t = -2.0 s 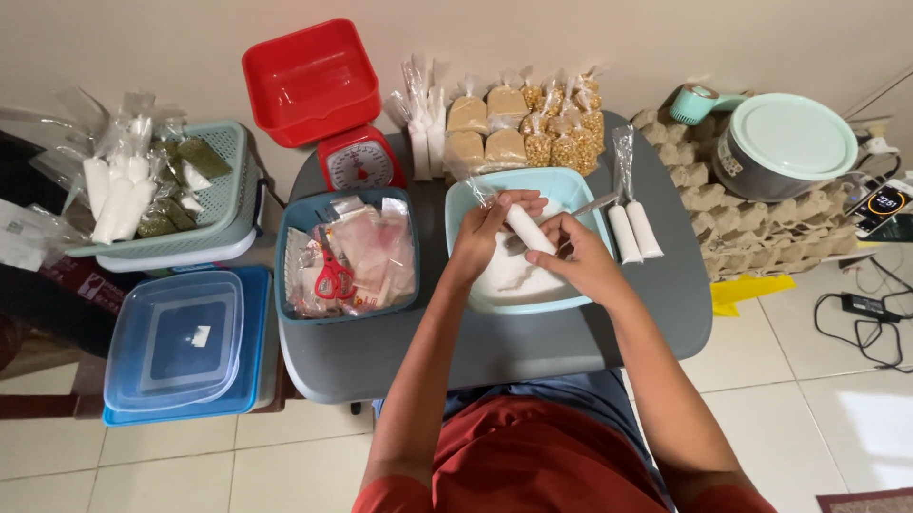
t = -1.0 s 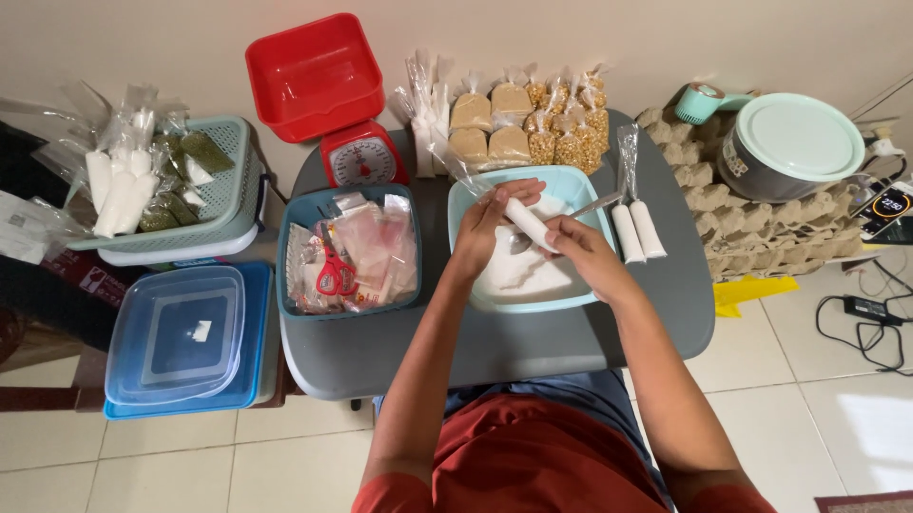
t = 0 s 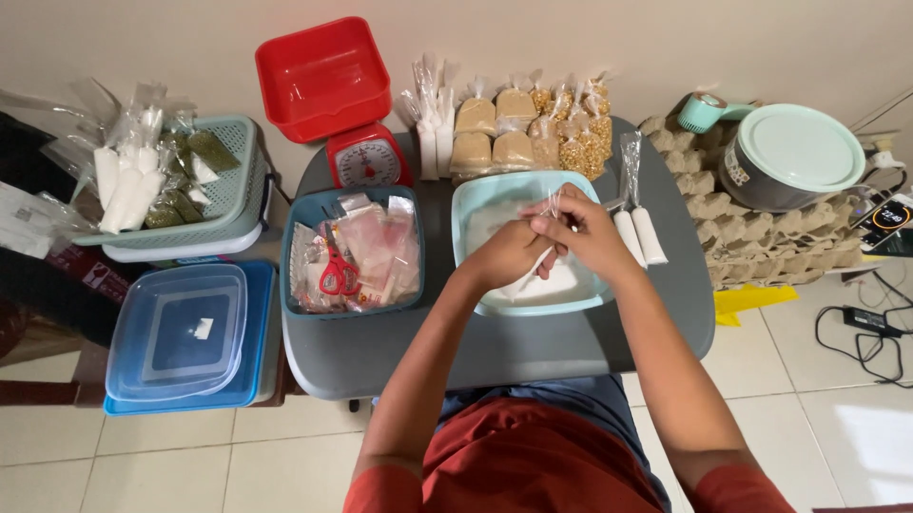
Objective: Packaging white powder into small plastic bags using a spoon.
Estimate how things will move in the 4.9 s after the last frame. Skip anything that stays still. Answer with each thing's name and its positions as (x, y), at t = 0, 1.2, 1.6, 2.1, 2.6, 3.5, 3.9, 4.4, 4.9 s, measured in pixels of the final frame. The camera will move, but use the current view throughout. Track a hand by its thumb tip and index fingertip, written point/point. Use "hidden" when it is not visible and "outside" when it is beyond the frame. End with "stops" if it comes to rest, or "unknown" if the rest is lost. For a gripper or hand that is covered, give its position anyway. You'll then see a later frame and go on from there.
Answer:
tube-shaped bag of white powder: (536, 264) (532, 218) (528, 233) (586, 268) (543, 235) (560, 191) (560, 203) (561, 205) (570, 216)
left hand: (558, 221)/(555, 265) (519, 210)/(528, 200) (542, 190)/(534, 184) (573, 256)/(568, 258) (541, 208)/(540, 214) (544, 197)/(574, 195) (560, 210)/(578, 208) (566, 208)/(577, 212) (568, 222)/(553, 212)
right hand: (530, 229)/(528, 215) (553, 260)/(554, 255) (529, 270)/(531, 263) (581, 224)/(586, 219) (554, 216)/(559, 203) (572, 209)/(579, 201) (579, 209)/(587, 210) (584, 211)/(589, 212) (579, 218)/(584, 219)

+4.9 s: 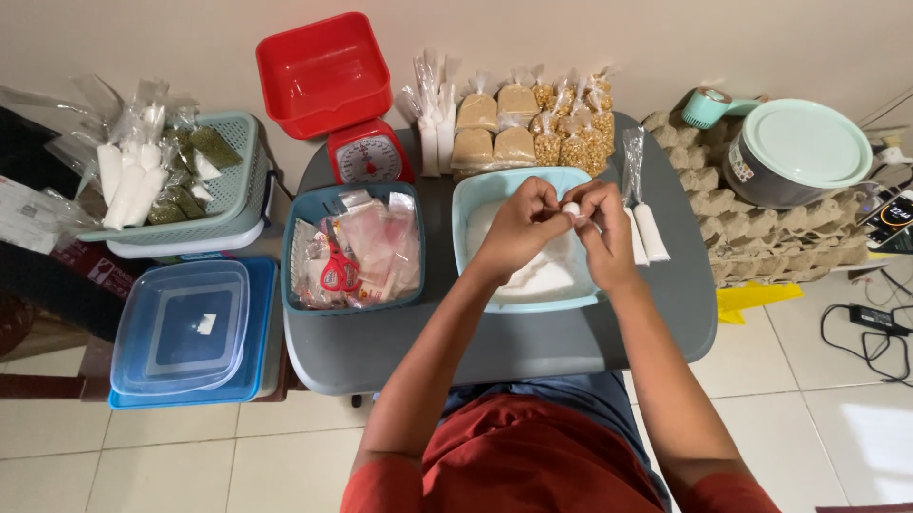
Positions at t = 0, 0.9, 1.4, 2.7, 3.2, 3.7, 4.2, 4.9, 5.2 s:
tube-shaped bag of white powder: (571, 212) (585, 229) (583, 246) (580, 257) (575, 258) (575, 248) (571, 257) (560, 234) (554, 223)
left hand: (569, 218)/(554, 208) (569, 232)/(571, 170) (579, 231)/(586, 212) (551, 164)/(553, 169) (541, 145)/(543, 153) (541, 143)/(538, 146) (539, 134)/(539, 140) (533, 135)/(534, 134) (508, 133)/(509, 136)
right hand: (580, 214)/(585, 215) (590, 207)/(595, 192) (583, 207)/(571, 203) (569, 219)/(563, 223) (563, 221)/(564, 222) (569, 207)/(556, 215) (559, 218)/(552, 229) (545, 243)/(539, 215) (545, 244)/(544, 223)

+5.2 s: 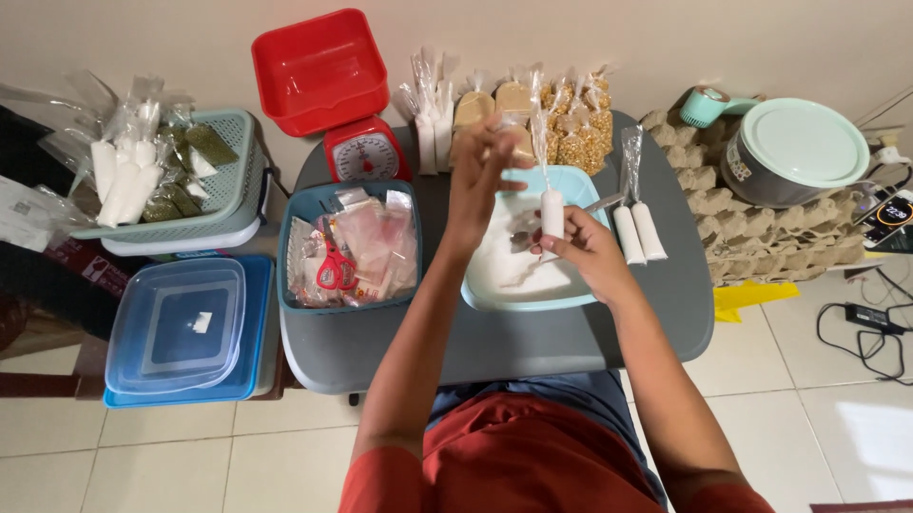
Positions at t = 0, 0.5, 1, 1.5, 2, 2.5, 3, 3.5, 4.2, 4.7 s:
tube-shaped bag of white powder: (552, 221) (531, 219) (532, 222) (541, 220) (533, 228) (530, 223) (570, 202) (694, 202) (664, 230) (664, 230)
left hand: (506, 130)/(507, 133) (540, 202)/(538, 192) (530, 198)/(540, 189) (548, 209)/(544, 194) (534, 193)/(539, 198) (528, 188)/(534, 200) (508, 182)/(525, 175) (500, 179)/(521, 176) (499, 180)/(520, 177) (520, 196)/(523, 188)
right hand: (543, 242)/(542, 221) (530, 252)/(530, 234) (538, 237)/(524, 239) (538, 245)/(549, 228) (527, 253)/(529, 242) (531, 245)/(526, 240) (577, 214)/(568, 211) (700, 207)/(704, 205) (676, 230)/(680, 227) (700, 237)/(691, 226)

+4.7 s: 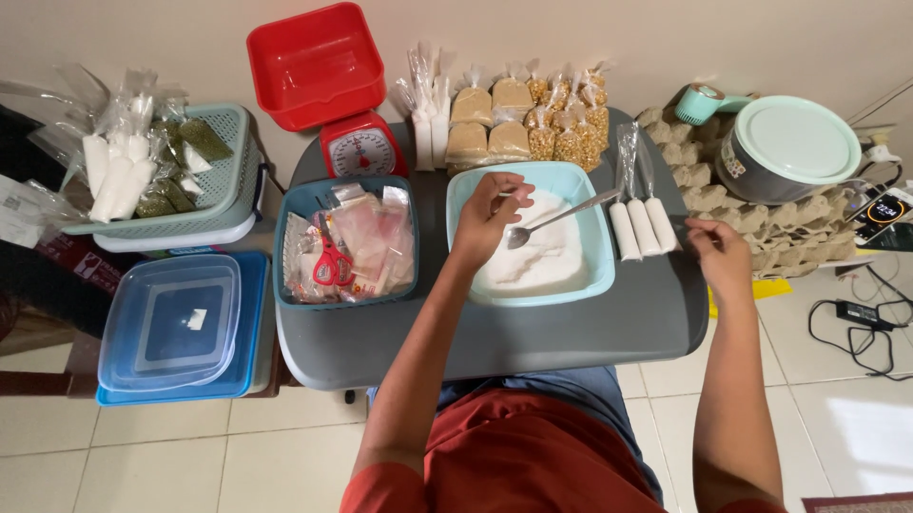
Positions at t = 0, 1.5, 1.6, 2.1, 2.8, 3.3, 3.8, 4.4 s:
small clear plastic bag: hidden hidden hidden (347, 238) (308, 224) (348, 197) (434, 136) (412, 201)
left hand: (518, 192)/(521, 184) (400, 215)/(399, 205) (375, 228)/(366, 219) (361, 243)/(356, 247) (291, 227)/(293, 228) (337, 204)/(348, 200) (421, 147)/(435, 145) (423, 220)/(399, 186)
right hand: (695, 234)/(687, 223) (539, 247)/(544, 230) (539, 246)/(544, 230) (537, 248)/(544, 232) (539, 245)/(545, 230) (546, 237)/(543, 226) (520, 255)/(513, 249) (577, 227)/(568, 222)

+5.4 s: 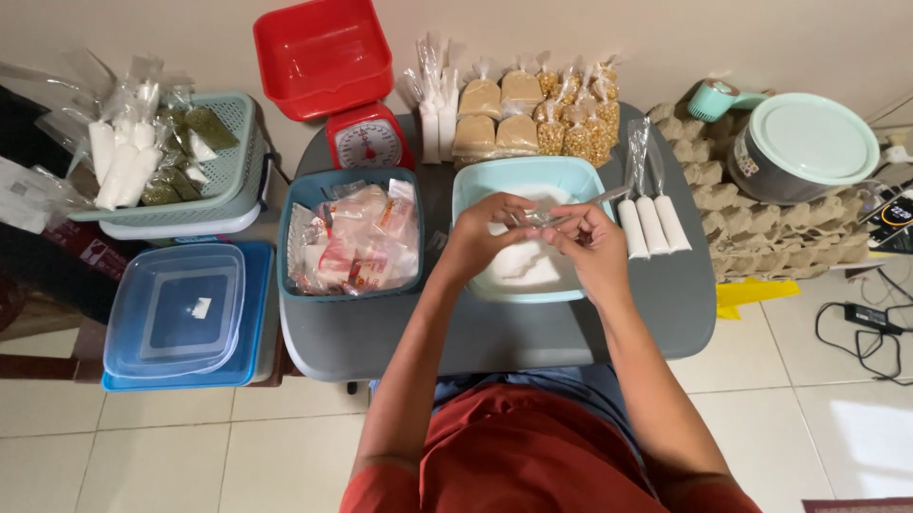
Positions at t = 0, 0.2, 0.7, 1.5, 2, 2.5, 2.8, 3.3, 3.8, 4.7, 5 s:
small clear plastic bag: (522, 221) (526, 224) (524, 228) (529, 224) (531, 218) (501, 217) (500, 218) (506, 219) (505, 219) (518, 220) (522, 221)
long metal spoon: (596, 201) (596, 201) (596, 201) (596, 201) (596, 201) (562, 214) (556, 218) (592, 229) (580, 229) (613, 209) (595, 210)
left hand: (538, 239)/(532, 206) (533, 234)/(527, 218) (527, 223)/(531, 215) (529, 228)/(527, 216) (526, 223)/(526, 215) (514, 213)/(515, 207) (515, 215)/(514, 207) (519, 219)/(518, 211) (517, 219)/(519, 212) stops
right hand: (544, 235)/(555, 214) (543, 232)/(555, 214) (543, 232)/(562, 218) (552, 225)/(552, 220) (566, 214)/(566, 203) (625, 185)/(621, 181) (616, 189)/(600, 189) (670, 211)/(639, 215) (635, 218)/(611, 214) (718, 195)/(692, 199) (694, 185)/(659, 184)

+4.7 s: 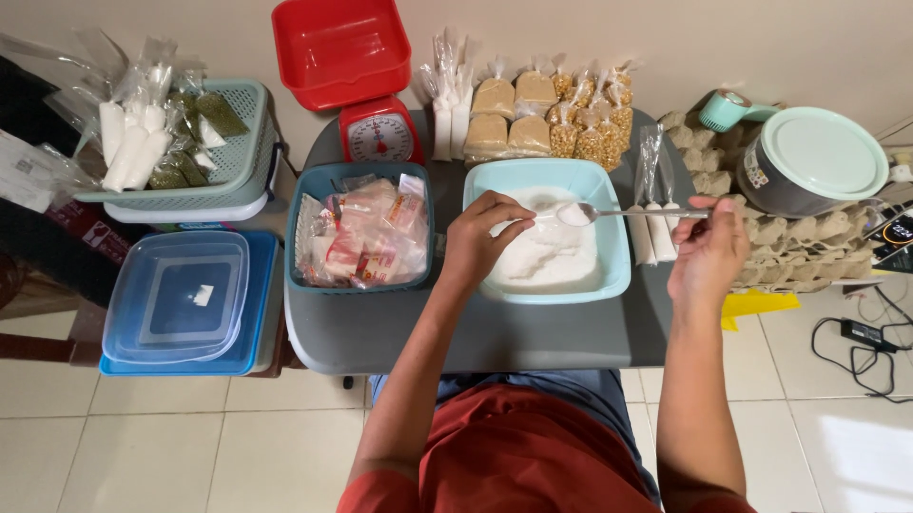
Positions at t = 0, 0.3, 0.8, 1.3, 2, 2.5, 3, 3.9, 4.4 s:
small clear plastic bag: (529, 219) (533, 221) (533, 220) (523, 213) (495, 205) (479, 187) (465, 190) stops
long metal spoon: (629, 212) (611, 212) (604, 209) (596, 210) (631, 190) (585, 222) (589, 221) (617, 216) (617, 216)
left hand: (530, 222)/(533, 216) (531, 224)/(535, 217) (528, 224)/(530, 218) (522, 223)/(524, 217) (504, 203)/(506, 200) (477, 182)/(475, 187) (462, 181)/(457, 180) (467, 185)/(463, 180) (453, 184)/(454, 175)
right hand: (729, 203)/(703, 207) (705, 192)/(671, 190) (683, 184)/(647, 192) (664, 207)/(629, 209) (735, 204)/(703, 200) (646, 201)/(623, 199) (633, 208)/(659, 191) (488, 173)/(491, 172) (473, 165)/(477, 166)

